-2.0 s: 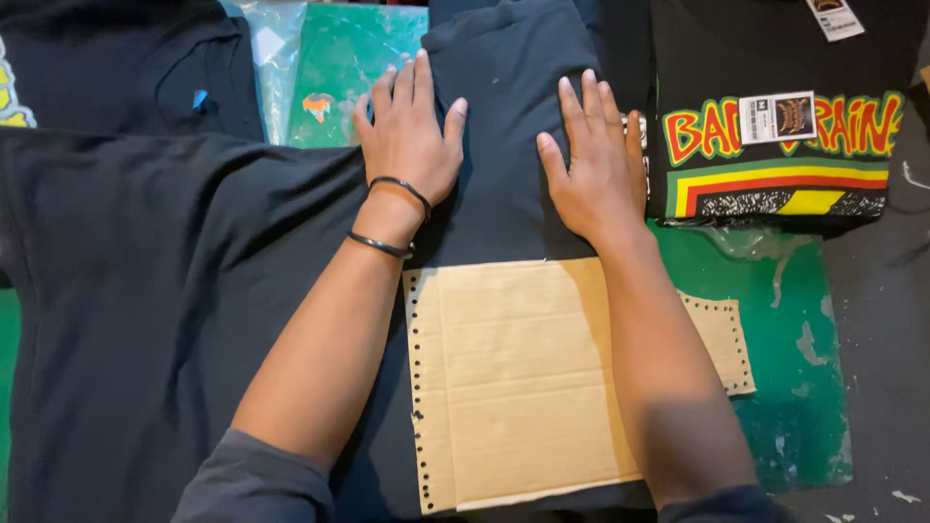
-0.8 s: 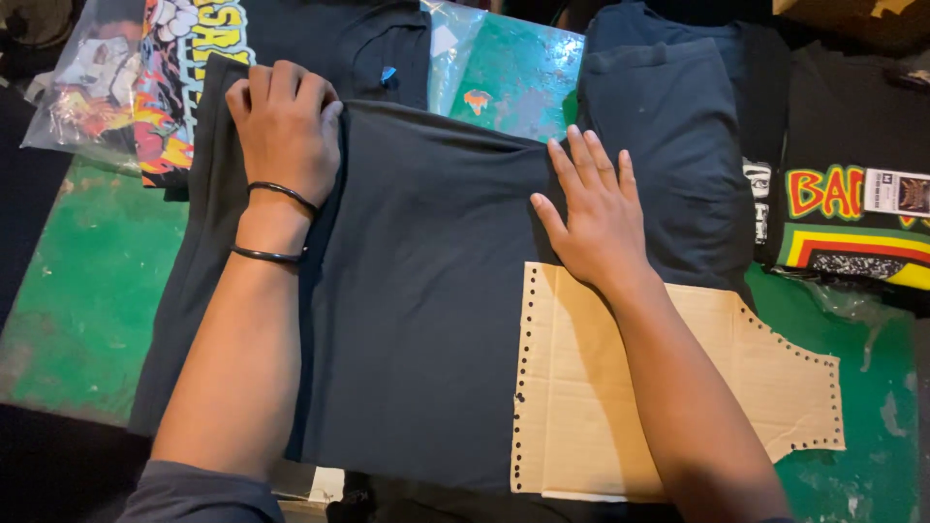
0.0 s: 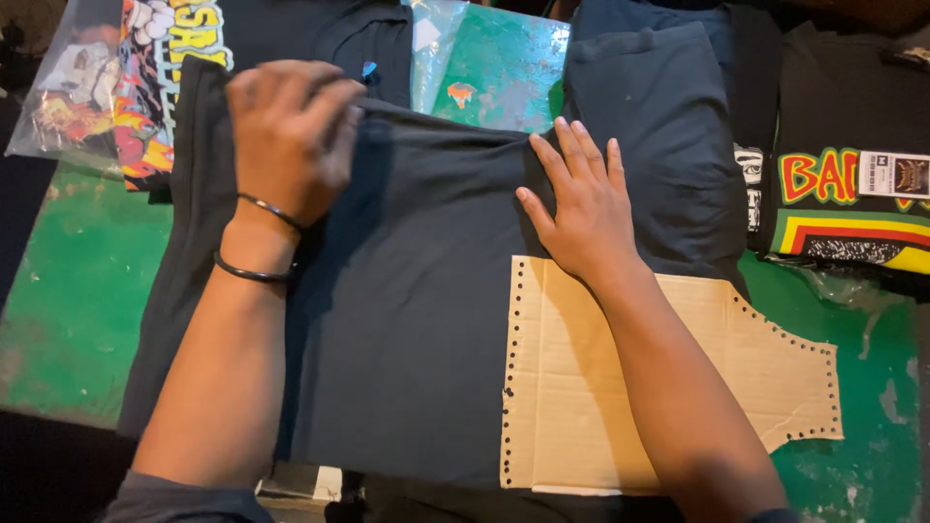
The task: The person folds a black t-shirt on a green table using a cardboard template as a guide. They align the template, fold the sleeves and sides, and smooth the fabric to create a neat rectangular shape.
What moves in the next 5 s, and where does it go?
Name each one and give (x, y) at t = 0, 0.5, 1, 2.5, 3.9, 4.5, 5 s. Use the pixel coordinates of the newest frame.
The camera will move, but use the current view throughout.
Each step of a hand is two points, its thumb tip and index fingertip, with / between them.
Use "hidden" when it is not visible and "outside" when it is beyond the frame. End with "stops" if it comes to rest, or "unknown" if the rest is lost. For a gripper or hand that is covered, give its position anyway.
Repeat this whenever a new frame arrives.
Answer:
plain black t-shirt: (432, 288) (434, 287) (439, 284) (431, 282) (417, 274) (413, 299) (433, 281)
left hand: (355, 107)/(359, 89) (468, 132)/(468, 130) (453, 113)/(443, 115) (270, 91)/(256, 85) (214, 263)/(151, 225) (254, 310)/(204, 248) (287, 138)/(253, 74)
right hand: (523, 189)/(533, 137) (525, 189)/(540, 143) (525, 188)/(541, 140) (416, 191)/(409, 134) (331, 196)/(320, 141) (323, 197)/(314, 147) (333, 222)/(319, 162)

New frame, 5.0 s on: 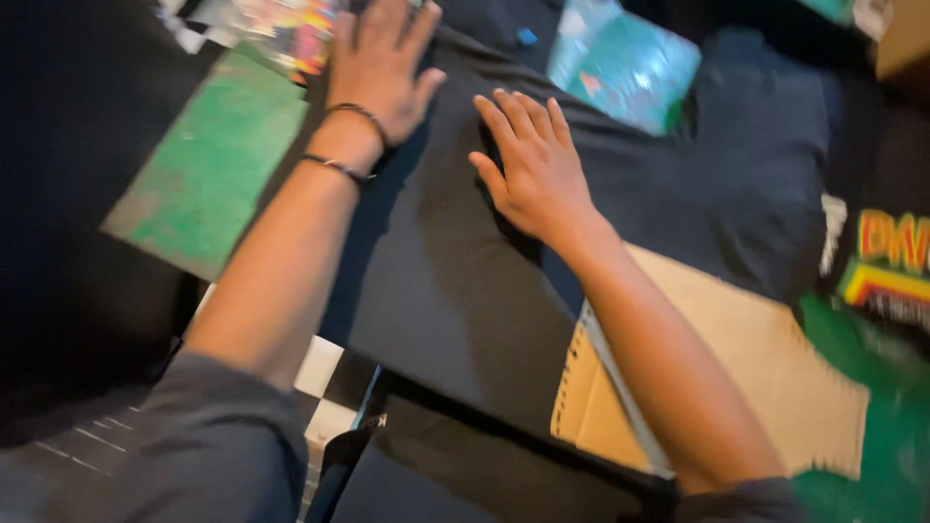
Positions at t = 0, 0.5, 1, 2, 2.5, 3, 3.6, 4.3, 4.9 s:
plain black t-shirt: (523, 240) (543, 285) (543, 285) (565, 277) (556, 269) (606, 288) (619, 289) (588, 282) (558, 277)
left hand: (439, 75)/(433, 10) (564, 449)/(575, 426) (636, 489)/(659, 445) (592, 467)/(635, 417) (609, 470)/(651, 405) (615, 467)/(653, 403) (645, 417)/(650, 344) outside/(686, 488) (482, 463)/(499, 439)
right hand: (472, 155)/(479, 99) outside outside outside outside/(655, 516) outside outside/(861, 461) outside outside

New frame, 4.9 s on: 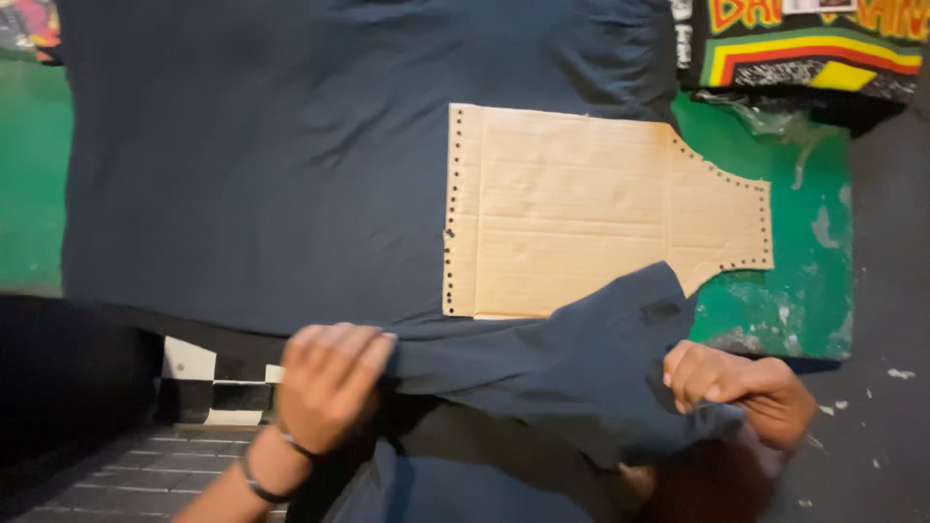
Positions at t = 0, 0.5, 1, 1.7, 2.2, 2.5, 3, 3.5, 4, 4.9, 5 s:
plain black t-shirt: (371, 153) (374, 156) (357, 143) (382, 142) (383, 134) (383, 140) (384, 143) (394, 139) (389, 134) (403, 91) (399, 92)
left hand: (370, 364)/(390, 339) (198, 338)/(196, 322) (479, 368)/(483, 358) (411, 348)/(398, 321) (394, 238)/(377, 219) (335, 220)/(317, 147) (281, 209)/(264, 145) (450, 272)/(427, 225) (540, 174)/(527, 137) (514, 114)/(514, 96) (507, 104)/(506, 88)
right hand: (735, 435)/(718, 401) (798, 433)/(768, 406) (718, 389)/(725, 379) (818, 431)/(786, 391) (673, 88)/(694, 61) (639, 205)/(668, 158) (638, 225)/(657, 180) (628, 249)/(657, 228) (624, 188)/(640, 175) (658, 117)/(668, 98) (651, 92)/(670, 67)

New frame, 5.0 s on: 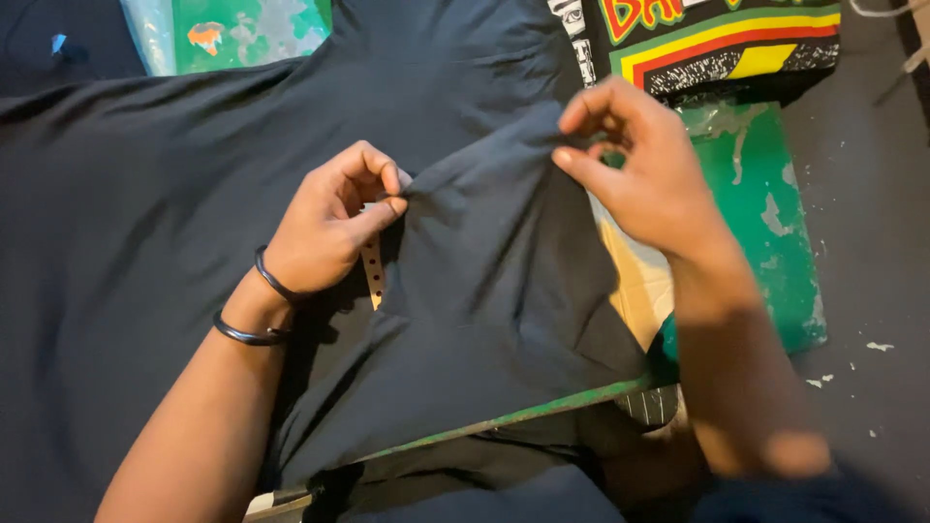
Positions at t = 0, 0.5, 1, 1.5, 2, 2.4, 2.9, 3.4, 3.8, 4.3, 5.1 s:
plain black t-shirt: (276, 218) (282, 224) (270, 238) (284, 254) (278, 249) (277, 248) (263, 251) (238, 317) (216, 311) (196, 327) (215, 318)
left hand: (401, 206)/(392, 196) (407, 212)/(402, 204) (398, 218)/(396, 187) (493, 157)/(463, 141) (489, 176)/(492, 142) (473, 134)/(456, 120) (447, 139)/(445, 78) (292, 475)/(285, 469) (284, 484)/(261, 469) (244, 504)/(235, 481) (158, 515)/(139, 497)
right hand: (556, 154)/(568, 129) (581, 239)/(591, 220) (599, 257)/(610, 257) (519, 155)/(538, 149) (517, 161)/(495, 144) (512, 163)/(530, 162) (528, 158)/(525, 125) (489, 196)/(482, 184) (317, 420)/(310, 410) (320, 399)/(314, 403) (336, 365)/(336, 363)

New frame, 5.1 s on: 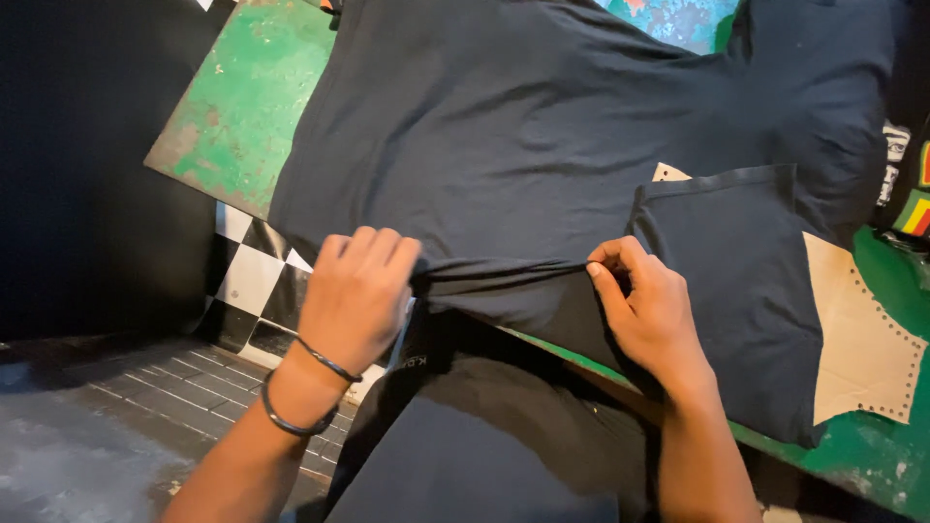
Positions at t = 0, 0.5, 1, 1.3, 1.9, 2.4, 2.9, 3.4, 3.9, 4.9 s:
plain black t-shirt: (559, 174) (558, 171) (561, 160) (561, 156) (577, 162) (575, 158) (554, 161) (553, 157) (557, 158) (561, 152)
left hand: (397, 282)/(408, 258) (335, 248)/(303, 249) (319, 90)/(293, 87) (336, 121)/(315, 106) (309, 101)/(285, 104) (292, 181)/(270, 164) (302, 185)/(279, 181) (285, 182)/(277, 161) (297, 167)/(287, 160) (290, 93)/(291, 80)
right hand: (595, 266)/(596, 264) (599, 266)/(598, 262) (605, 253)/(604, 254) (701, 257)/(711, 219) (700, 241)/(740, 200) (651, 291)/(672, 246) (584, 299)/(593, 266) (585, 298)/(593, 269) (585, 301)/(591, 270) (477, 195)/(482, 160)

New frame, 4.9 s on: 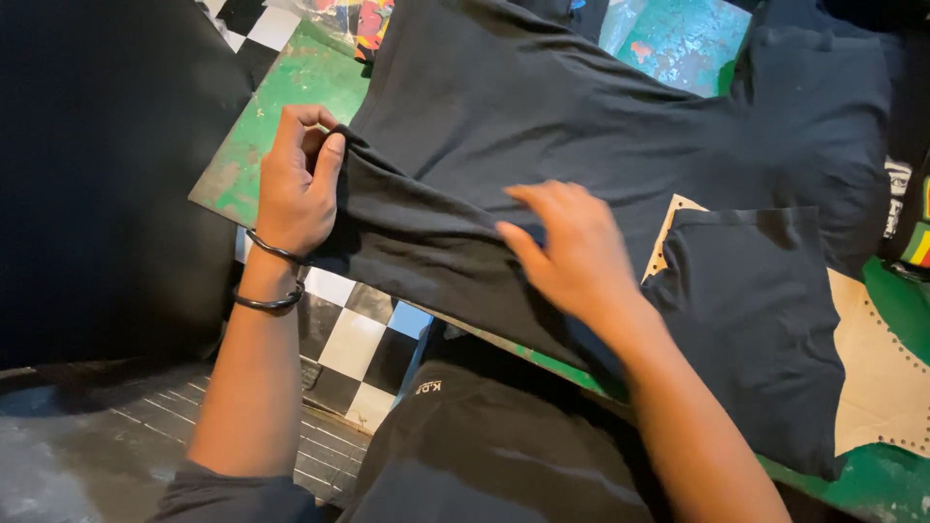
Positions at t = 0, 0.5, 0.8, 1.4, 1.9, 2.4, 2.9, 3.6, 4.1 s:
plain black t-shirt: (581, 189) (582, 198) (580, 199) (578, 194) (596, 201) (584, 197) (587, 192) (610, 196) (621, 202)
left hand: (331, 136)/(334, 125) (359, 199)/(339, 175) (341, 238)/(323, 204) (317, 236)/(308, 208) (292, 254)/(279, 200) (307, 203)/(296, 186) (355, 158)/(349, 159) (480, 248)/(489, 184) (679, 340)/(706, 285)
right hand: (502, 228)/(507, 196) (393, 146)/(398, 154) (397, 140)/(397, 145) (683, 331)/(706, 288) (690, 339)/(715, 296) (686, 336)/(709, 291) (687, 333)/(713, 291) (719, 296)/(761, 256) (764, 296)/(813, 252)

